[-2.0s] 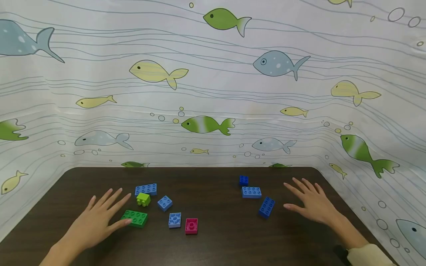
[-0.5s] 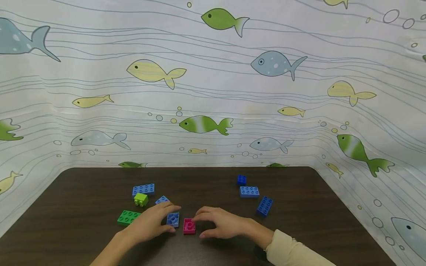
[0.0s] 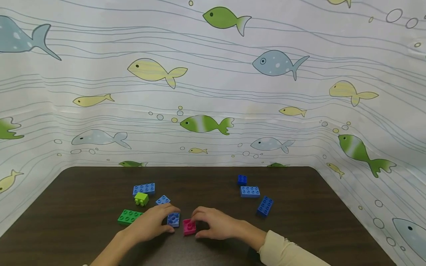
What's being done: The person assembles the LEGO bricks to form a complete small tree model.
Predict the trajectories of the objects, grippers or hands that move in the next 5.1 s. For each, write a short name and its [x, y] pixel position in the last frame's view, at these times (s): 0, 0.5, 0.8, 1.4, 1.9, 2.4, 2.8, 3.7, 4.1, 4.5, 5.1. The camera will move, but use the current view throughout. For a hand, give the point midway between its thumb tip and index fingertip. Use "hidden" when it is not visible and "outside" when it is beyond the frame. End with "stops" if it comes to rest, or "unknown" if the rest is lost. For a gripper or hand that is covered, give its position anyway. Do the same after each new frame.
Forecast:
pink square brick: [189, 227] [204, 225] [208, 221] [207, 216] [207, 216] [210, 216] [212, 215] [210, 215] [209, 216] [208, 216] [208, 220]
pale blue square brick: [174, 219] [174, 219] [174, 219] [174, 219] [173, 219] [183, 214] [187, 216] [187, 222] [188, 221] [198, 210] [207, 210]
left hand: [173, 224] [172, 223] [172, 223] [172, 223] [174, 223] [180, 216] [183, 218] [182, 222] [182, 223] [192, 213] [201, 213]
right hand: [189, 233] [201, 229] [205, 226] [205, 217] [206, 218] [210, 214] [210, 214] [211, 217] stops

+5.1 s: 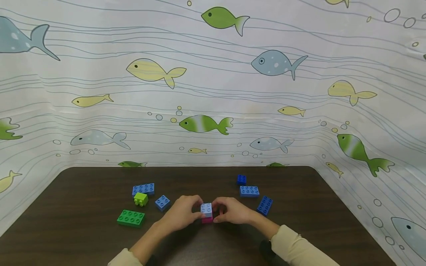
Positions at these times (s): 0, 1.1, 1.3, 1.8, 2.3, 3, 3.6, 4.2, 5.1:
medium blue square brick: [162, 202] [162, 202] [162, 202] [162, 202] [162, 202] [162, 202] [162, 202] [164, 203] [170, 206]
left hand: [200, 213] [202, 215] [202, 215] [202, 215] [201, 215] [201, 216] [190, 203] [163, 200] [167, 206]

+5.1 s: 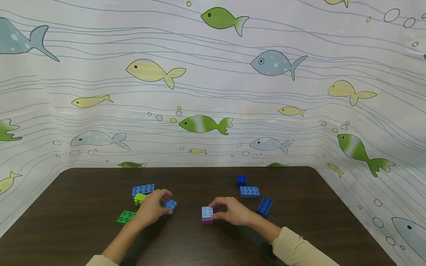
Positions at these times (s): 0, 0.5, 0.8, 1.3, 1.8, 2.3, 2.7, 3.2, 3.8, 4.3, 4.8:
medium blue square brick: [170, 206] [172, 206] [172, 206] [185, 204] [202, 205] [207, 208] stops
left hand: [167, 207] [168, 208] [167, 209] [179, 207] [196, 207] [202, 211] stops

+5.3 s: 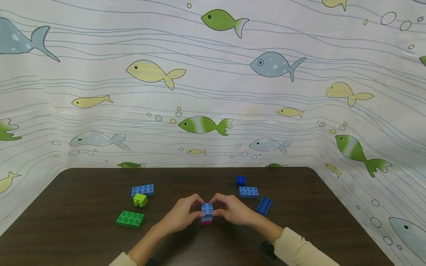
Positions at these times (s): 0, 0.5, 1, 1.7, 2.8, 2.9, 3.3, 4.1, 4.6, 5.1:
dark blue long brick: [264, 206] [264, 206] [264, 206] [264, 206] [261, 209] [259, 209] [254, 204] [225, 203] [218, 204] [218, 204]
right hand: [207, 212] [207, 212] [213, 208] [252, 207] [254, 212] [253, 212] [246, 207] [216, 206] [208, 207] [209, 207]

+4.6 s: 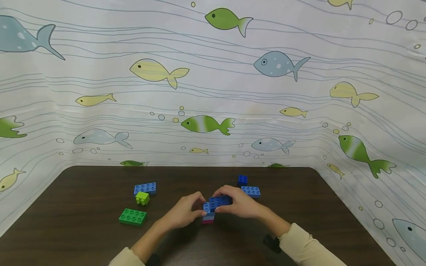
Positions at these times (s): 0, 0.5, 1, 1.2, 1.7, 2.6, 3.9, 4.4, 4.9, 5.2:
left hand: [203, 211] [203, 210] [203, 211] [203, 211] [203, 211] [197, 205] [135, 215] [132, 221] stops

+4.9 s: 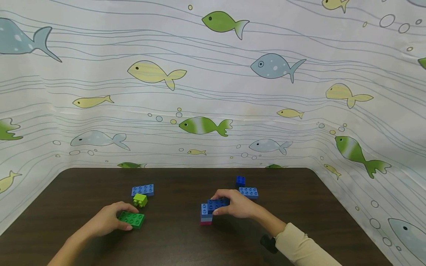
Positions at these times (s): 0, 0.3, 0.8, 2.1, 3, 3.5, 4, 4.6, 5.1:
green long brick: [132, 219] [132, 219] [135, 219] [188, 207] [196, 206] stops
left hand: [129, 224] [129, 223] [133, 222] [189, 209] [198, 208] stops

